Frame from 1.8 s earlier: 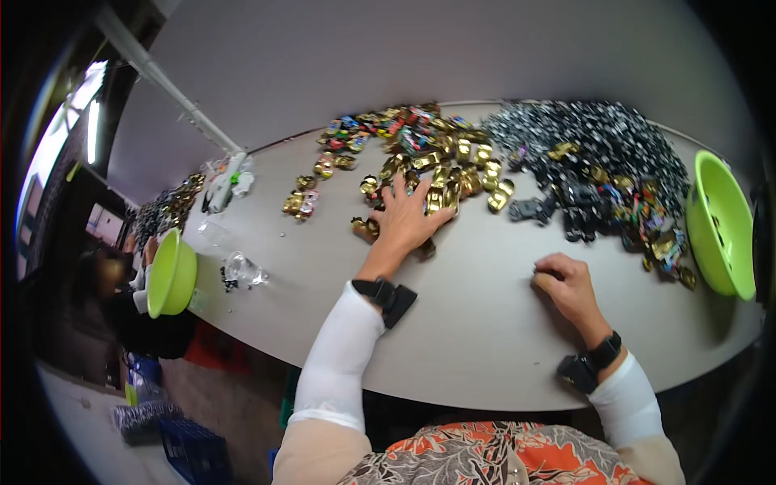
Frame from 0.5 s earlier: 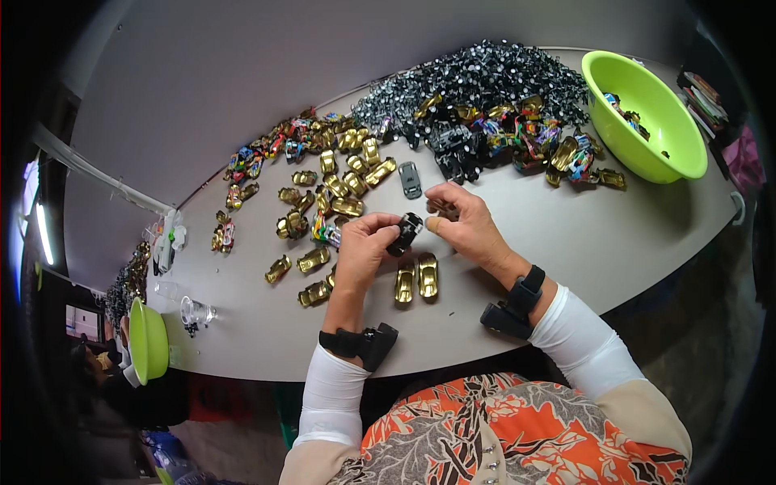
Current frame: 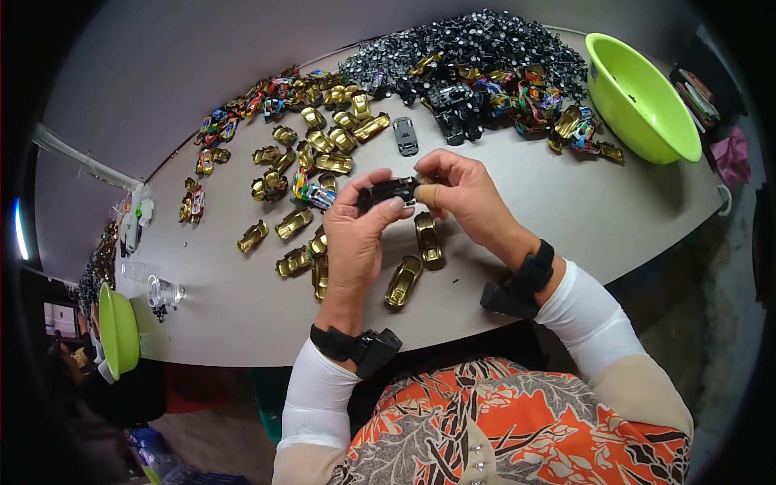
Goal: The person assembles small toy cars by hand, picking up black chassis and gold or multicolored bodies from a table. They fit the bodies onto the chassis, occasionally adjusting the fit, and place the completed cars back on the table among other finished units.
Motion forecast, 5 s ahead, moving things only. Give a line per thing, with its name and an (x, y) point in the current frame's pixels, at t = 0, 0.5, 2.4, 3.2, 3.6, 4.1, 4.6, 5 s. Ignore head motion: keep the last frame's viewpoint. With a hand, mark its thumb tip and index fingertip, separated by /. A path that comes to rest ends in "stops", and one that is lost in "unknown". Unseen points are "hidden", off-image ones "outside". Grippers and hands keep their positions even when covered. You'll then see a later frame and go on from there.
black toy car chassis: (388, 194) (390, 207) (400, 194) (409, 204) (416, 205) (409, 212) stops
red, white and gold car body: (428, 240) (435, 189) (434, 183) (420, 196) (423, 194) (414, 201) (412, 213) (415, 208)
left hand: (399, 201)/(385, 170) (399, 209)/(400, 193) (392, 196)/(395, 169) (411, 211)/(406, 176) (414, 208)/(416, 178) (416, 214)/(418, 193) (425, 224)/(427, 213) (417, 224)/(425, 204)
right hand: (420, 190)/(417, 175) (445, 187)/(439, 169) (432, 191)/(427, 162) (428, 211)/(414, 180) (431, 208)/(419, 185) (434, 199)/(431, 186) (442, 220)/(439, 218) (435, 210)/(433, 205)

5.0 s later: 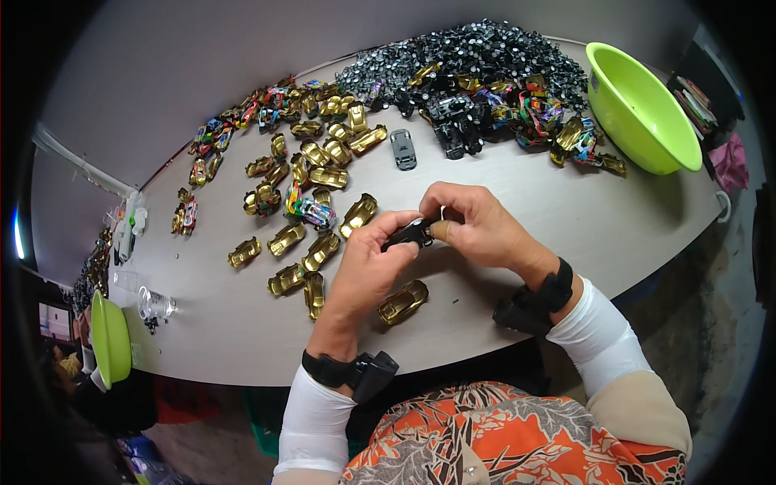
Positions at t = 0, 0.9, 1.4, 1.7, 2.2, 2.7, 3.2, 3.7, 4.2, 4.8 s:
black toy car chassis: (410, 234) (415, 249) (387, 267) (314, 411) hidden hidden hidden hidden hidden hidden
red, white and gold car body: (412, 227) (415, 245) (389, 262) (312, 403) hidden hidden hidden hidden hidden hidden
green and gold car body: (403, 302) (403, 302) (403, 302) (403, 302) (403, 302) (376, 209) (388, 216) (378, 239) (397, 232) (389, 220)
black toy car chassis: (403, 149) (403, 149) (403, 149) (403, 149) (403, 149) (397, 139) (428, 198) (410, 212) (421, 215) (380, 189)
left hand: (414, 243)/(422, 221) (420, 245)/(428, 233) (386, 266)/(393, 253) (316, 409)/(316, 394) (381, 327)/(380, 304) (394, 226)/(381, 198) (395, 206)/(400, 190) (384, 203)/(389, 193) (432, 222)/(419, 203) (368, 185)/(378, 168)
right hand: (433, 228)/(430, 222) (437, 236)/(436, 234) (421, 237)/(414, 231) (426, 236)/(415, 227) (435, 217)/(419, 210) (392, 144)/(401, 125) (426, 183)/(427, 174) (426, 230)/(417, 201) (428, 205)/(426, 199) (416, 221)/(423, 191)

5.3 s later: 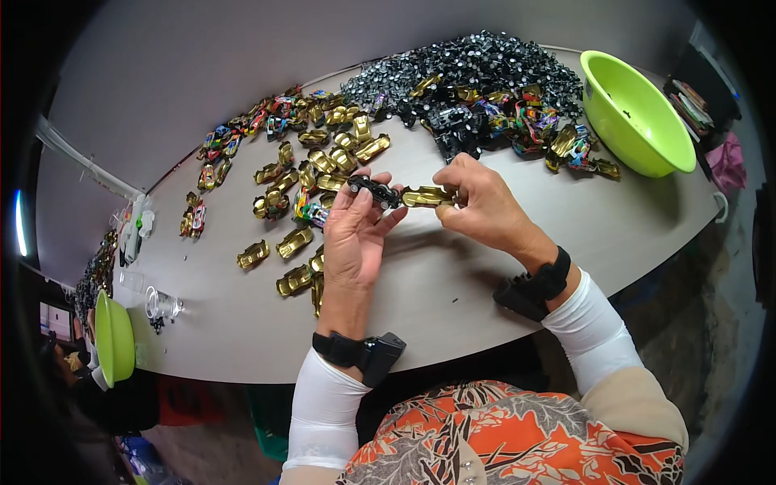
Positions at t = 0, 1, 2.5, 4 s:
green and gold car body: (428, 196) (452, 193) (436, 186) (422, 201)
black toy car chassis: (375, 190) (419, 211) (405, 202) (417, 209)
left hand: (368, 191)/(370, 172) (409, 206)/(413, 194) (397, 203)/(398, 179) (422, 218)/(418, 184)
right hand: (444, 210)/(437, 185) (457, 182)/(447, 178) (438, 196)/(440, 163) (436, 220)/(423, 194)

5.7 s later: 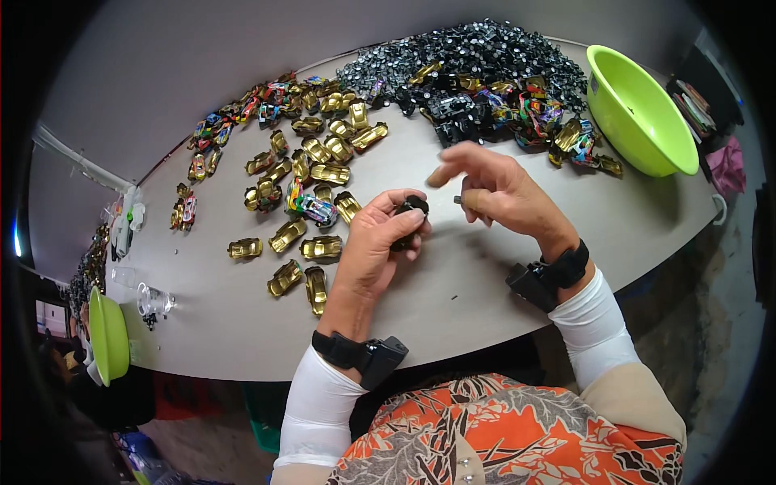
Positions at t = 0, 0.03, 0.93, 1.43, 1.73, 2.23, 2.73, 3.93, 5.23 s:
green and gold car body: (411, 216) (415, 218) (425, 225) (426, 216) (423, 217) (430, 228) (426, 233) hidden hidden
black toy car chassis: (409, 222) (413, 224) (424, 230) (425, 221) (422, 221) (429, 233) (427, 237) hidden hidden
black toy car chassis: hidden hidden hidden hidden hidden hidden hidden (447, 154) (376, 208)
black, white and gold car body: (285, 278) (285, 278) (285, 278) (285, 278) (285, 278) (285, 278) (285, 278) hidden (414, 224)
left hand: (423, 213)/(427, 202) (424, 215)/(428, 203) (434, 222)/(436, 217) (430, 222)/(435, 215) (423, 222)/(420, 203) (434, 224)/(438, 209) (436, 237)/(440, 227) (360, 245)/(355, 228) (403, 211)/(393, 193)
right hand: (474, 197)/(447, 162) (476, 196)/(450, 160) (458, 213)/(452, 213) (449, 213)/(437, 207) (445, 208)/(434, 205) (452, 210)/(451, 215) (449, 234)/(452, 235) (470, 161)/(465, 146) (430, 214)/(428, 187)

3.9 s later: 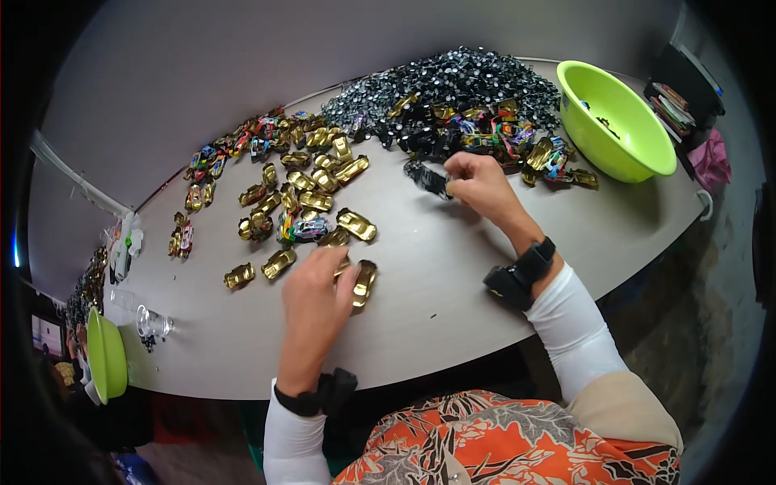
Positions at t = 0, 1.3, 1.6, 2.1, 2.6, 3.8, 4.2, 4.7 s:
black toy car chassis: (428, 181) (361, 233) (380, 225) (401, 230) (390, 227) (398, 232) (401, 235) (411, 236)
black, white and gold car body: hidden (394, 246) (412, 229) (409, 223) (420, 213) (406, 222) (404, 226) (412, 227)
left hand: (348, 268)/(343, 252) (385, 235)/(376, 220) (388, 218)/(388, 210) (396, 228)/(408, 211) (382, 226)/(385, 205) (397, 236)/(397, 210) (404, 241)/(400, 210) (412, 243)/(413, 213)
right hand: (450, 186)/(445, 173) (411, 238)/(409, 213) (415, 239)/(410, 213) (410, 237)/(407, 210) (415, 222)/(419, 188) (416, 238)/(410, 202) (417, 244)/(404, 216) (416, 237)/(414, 219)

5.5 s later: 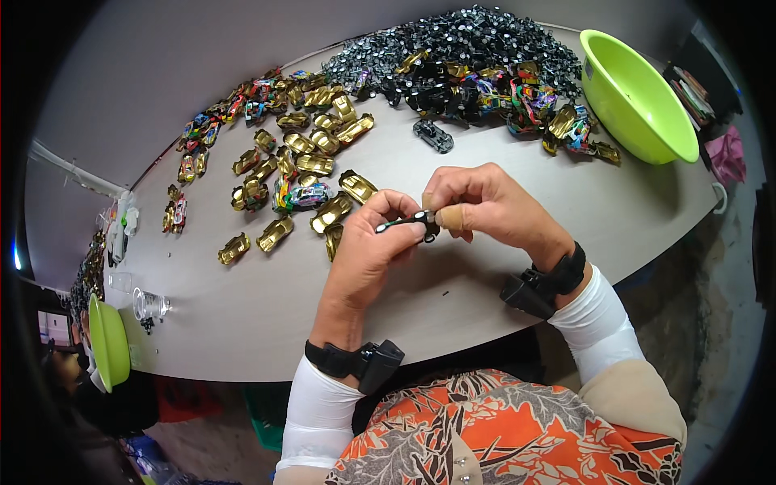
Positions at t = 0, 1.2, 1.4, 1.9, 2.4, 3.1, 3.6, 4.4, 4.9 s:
black toy car chassis: (409, 227) (392, 206) (396, 219) (424, 232) (364, 269) hidden hidden hidden hidden
black, white and gold car body: (406, 222) (395, 209) (397, 219) (426, 229) (368, 266) hidden hidden hidden hidden
black toy car chassis: (433, 136) (433, 136) (433, 136) (433, 136) (433, 136) (429, 184) (339, 231) (407, 212) (391, 197)
teal and gold car body: (359, 187) (359, 187) (359, 187) (359, 187) (359, 187) (359, 187) (359, 187) (444, 204) (422, 191)
left hand: (423, 228)/(415, 212) (396, 205)/(388, 195) (400, 206)/(401, 195) (429, 233)/(435, 222) (368, 272)/(375, 259) (299, 360)/(299, 348) (339, 234)/(337, 206) (428, 224)/(422, 191) (414, 207)/(400, 172)
right hand: (442, 221)/(441, 222) (431, 223)/(427, 218) (450, 199)/(443, 196) (451, 224)/(448, 224) (429, 217)/(419, 208) (441, 185)/(424, 155) (395, 179)/(384, 154) (447, 218)/(420, 163) (424, 187)/(439, 136)

